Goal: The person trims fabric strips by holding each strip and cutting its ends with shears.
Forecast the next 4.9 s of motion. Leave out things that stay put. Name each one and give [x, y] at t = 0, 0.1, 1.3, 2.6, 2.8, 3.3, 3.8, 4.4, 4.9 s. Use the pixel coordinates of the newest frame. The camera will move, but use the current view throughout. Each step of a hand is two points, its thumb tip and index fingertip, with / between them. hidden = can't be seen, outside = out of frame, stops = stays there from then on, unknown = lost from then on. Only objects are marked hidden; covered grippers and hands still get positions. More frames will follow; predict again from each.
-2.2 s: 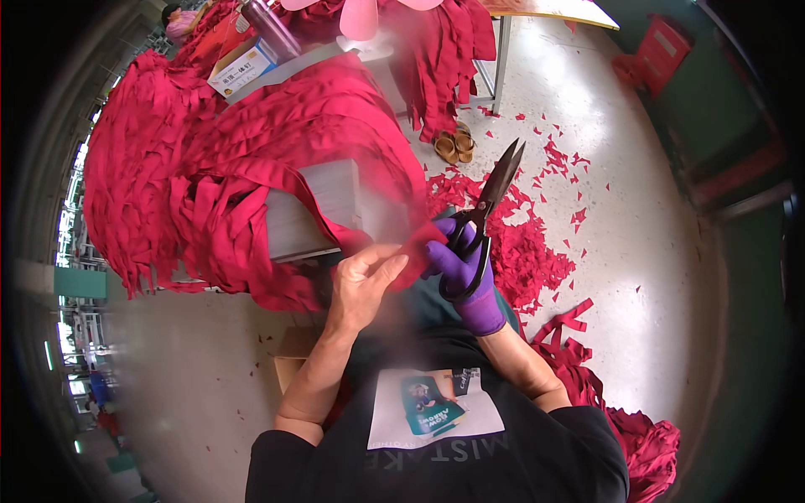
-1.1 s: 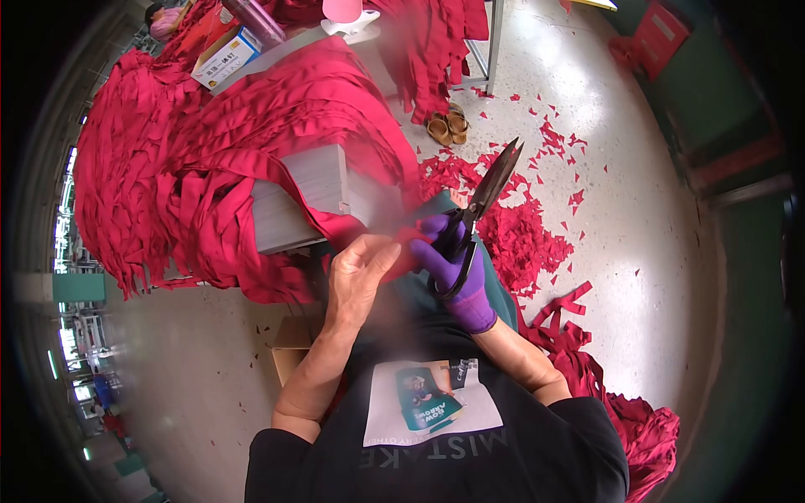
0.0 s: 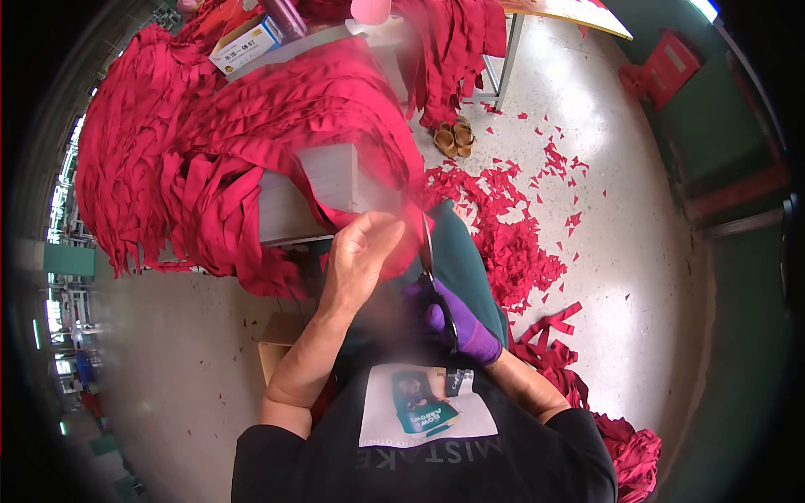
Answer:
large black shears: [429, 274] [429, 275] [436, 276] [467, 247] [459, 250] [461, 248] [464, 247] [471, 245] [470, 241]
bundle of red fabric strips: hidden hidden hidden hidden hidden [376, 105] [388, 112] [383, 113] [294, 144]
left hand: [399, 229]/[401, 226] [399, 228]/[399, 224] [410, 241]/[408, 239] [179, 257]/[172, 246] [296, 184]/[294, 166] [411, 134]/[412, 131] [426, 127]/[424, 117] [419, 136]/[416, 128] [278, 163]/[274, 155]
right hand: [423, 315]/[410, 288] [423, 313]/[412, 289] [427, 307]/[428, 298] [461, 257]/[442, 268] [452, 262]/[439, 269] [457, 255]/[442, 262] [461, 253]/[443, 260] [472, 250]/[447, 258] [456, 256]/[443, 261]

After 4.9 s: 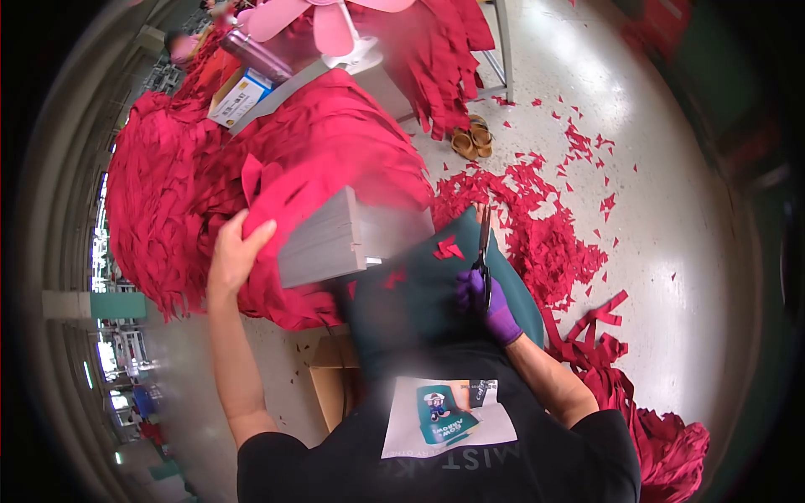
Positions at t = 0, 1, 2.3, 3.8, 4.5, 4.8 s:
large black shears: [483, 255] [392, 179] [434, 186] [446, 237] stops
bundle of red fabric strips: [289, 195] [209, 332] stops
red fabric strip: hidden [328, 203] [343, 263] [329, 259] stops
left hand: [271, 222]/[269, 213] [328, 211]/[323, 198] [279, 245]/[300, 232] outside outside outside
right hand: [470, 274]/[460, 279] [358, 210]/[365, 193] [399, 231]/[404, 210] [413, 272]/[414, 250] [420, 267]/[422, 247] [417, 268]/[415, 252]

